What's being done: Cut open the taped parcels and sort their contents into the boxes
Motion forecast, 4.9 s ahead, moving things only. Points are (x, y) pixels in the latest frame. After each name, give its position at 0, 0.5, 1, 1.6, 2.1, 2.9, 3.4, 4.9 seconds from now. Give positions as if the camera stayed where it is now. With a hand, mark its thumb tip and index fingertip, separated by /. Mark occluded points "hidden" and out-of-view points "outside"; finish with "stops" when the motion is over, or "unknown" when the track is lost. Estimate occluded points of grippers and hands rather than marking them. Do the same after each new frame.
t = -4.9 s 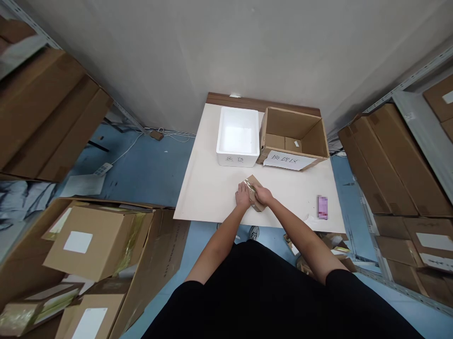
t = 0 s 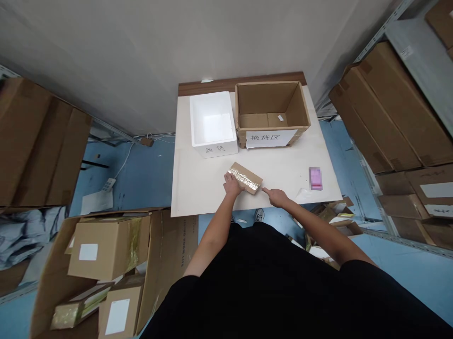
small taped cardboard parcel: (245, 178) (244, 181) (232, 181) (233, 180) (236, 180) (237, 179) (239, 177) (233, 181)
yellow and black utility knife: (266, 190) (264, 178) (251, 171) (256, 184) (260, 187) (255, 172) (253, 163) (256, 183)
left hand: (246, 189)/(233, 173) (246, 191)/(231, 175) (238, 191)/(240, 180) (243, 191)/(244, 181) (246, 190)/(245, 180) (234, 178)/(230, 170) (236, 186)/(236, 174) (240, 189)/(236, 176)
right hand: (271, 201)/(262, 190) (256, 180)/(266, 170) (245, 176)/(252, 166) (256, 180)/(257, 176) (258, 185)/(257, 179) unknown

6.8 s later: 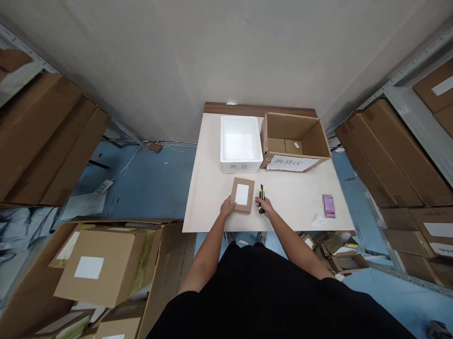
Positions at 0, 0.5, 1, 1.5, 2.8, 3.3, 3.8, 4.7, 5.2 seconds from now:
small taped cardboard parcel: (242, 195) (243, 193) (248, 193) stops
yellow and black utility knife: (262, 197) (255, 195) (252, 188) (247, 186) hidden (278, 197) (269, 185) (274, 199) (275, 203)
left hand: (237, 203)/(233, 196) (239, 199)/(231, 192) (248, 204)/(243, 184) (251, 203)/(245, 185) (252, 203)/(245, 186) (257, 202)/(246, 188) (252, 203)/(249, 193) (253, 201)/(253, 192) (253, 201)/(254, 192)
right hand: (255, 199)/(257, 198) (251, 199)/(251, 195) (249, 191)/(252, 185) (247, 190)/(247, 181) unknown

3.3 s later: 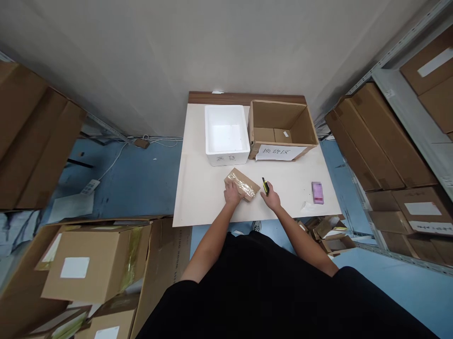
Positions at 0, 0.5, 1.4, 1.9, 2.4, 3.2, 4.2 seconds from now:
yellow and black utility knife: (266, 187) (257, 176) (261, 190) (262, 193) (260, 189) (262, 182) (260, 194)
left hand: (246, 194)/(235, 180) (241, 195)/(238, 185) (242, 193)/(243, 184) (242, 193)/(243, 184) (244, 195)/(240, 178) (240, 199)/(249, 187) (244, 196)/(238, 187)
right hand: (261, 193)/(267, 183) (252, 183)/(259, 173) (261, 191)/(259, 184) (263, 197)/(261, 190) (256, 191)/(264, 184) (253, 187)/(263, 178) (259, 194)/(259, 187)

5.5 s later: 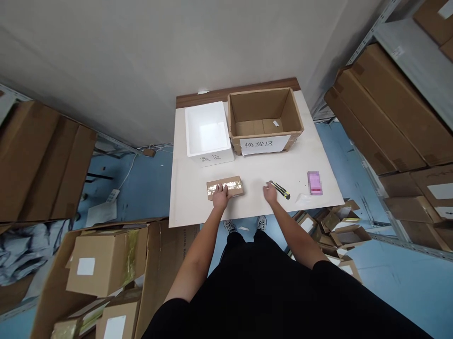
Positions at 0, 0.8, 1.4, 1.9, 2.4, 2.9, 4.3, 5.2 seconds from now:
small taped cardboard parcel: (225, 187) (219, 186) (220, 188) (220, 189) (220, 190) (218, 192) (199, 191) (194, 191)
green product box: hidden hidden hidden (218, 188) (220, 192) (217, 190) (196, 186) (226, 181)
thin white wrapper: hidden hidden hidden (213, 191) (217, 195) (213, 192) hidden (222, 196)
left hand: (232, 194)/(227, 185) (218, 192)/(211, 188) (217, 193)/(214, 188) (205, 192)/(209, 190) (216, 203)/(217, 206) (226, 210)/(226, 207) (206, 209)/(206, 209) (214, 191)/(211, 182)
right hand: (254, 186)/(256, 184) (226, 181)/(234, 170) (220, 186)/(233, 175) (229, 187)/(229, 184) (232, 185)/(230, 182) (225, 186)/(217, 176) (199, 192)/(200, 175) (227, 184)/(234, 168)

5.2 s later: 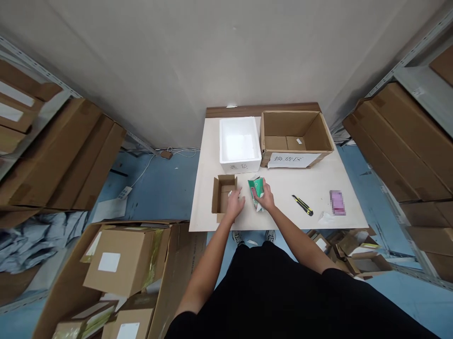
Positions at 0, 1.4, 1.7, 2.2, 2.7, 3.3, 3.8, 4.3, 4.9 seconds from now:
green product box: (257, 189) (260, 193) (258, 194) (258, 193) (258, 196) (259, 194) (262, 202) stops
pale tumbler cup: hidden hidden hidden hidden (258, 194) (261, 190) (273, 175) (269, 168) (270, 167)
thin white wrapper: (257, 203) hidden hidden (274, 212) stops
left hand: (243, 198)/(240, 189) (259, 193)/(261, 187) (254, 184)/(249, 177) (258, 192)/(258, 188) (256, 194)/(258, 187) (260, 202)/(257, 189) (272, 180)/(261, 155) (274, 164)/(251, 136) (277, 164)/(257, 132)
right hand: (255, 193)/(263, 178) (259, 199)/(261, 192) (259, 199)/(262, 190) (263, 192)/(266, 184) (264, 194)/(261, 192) (260, 188)/(264, 181) (271, 163)/(277, 156) (264, 187)/(279, 151) (265, 185)/(282, 152)

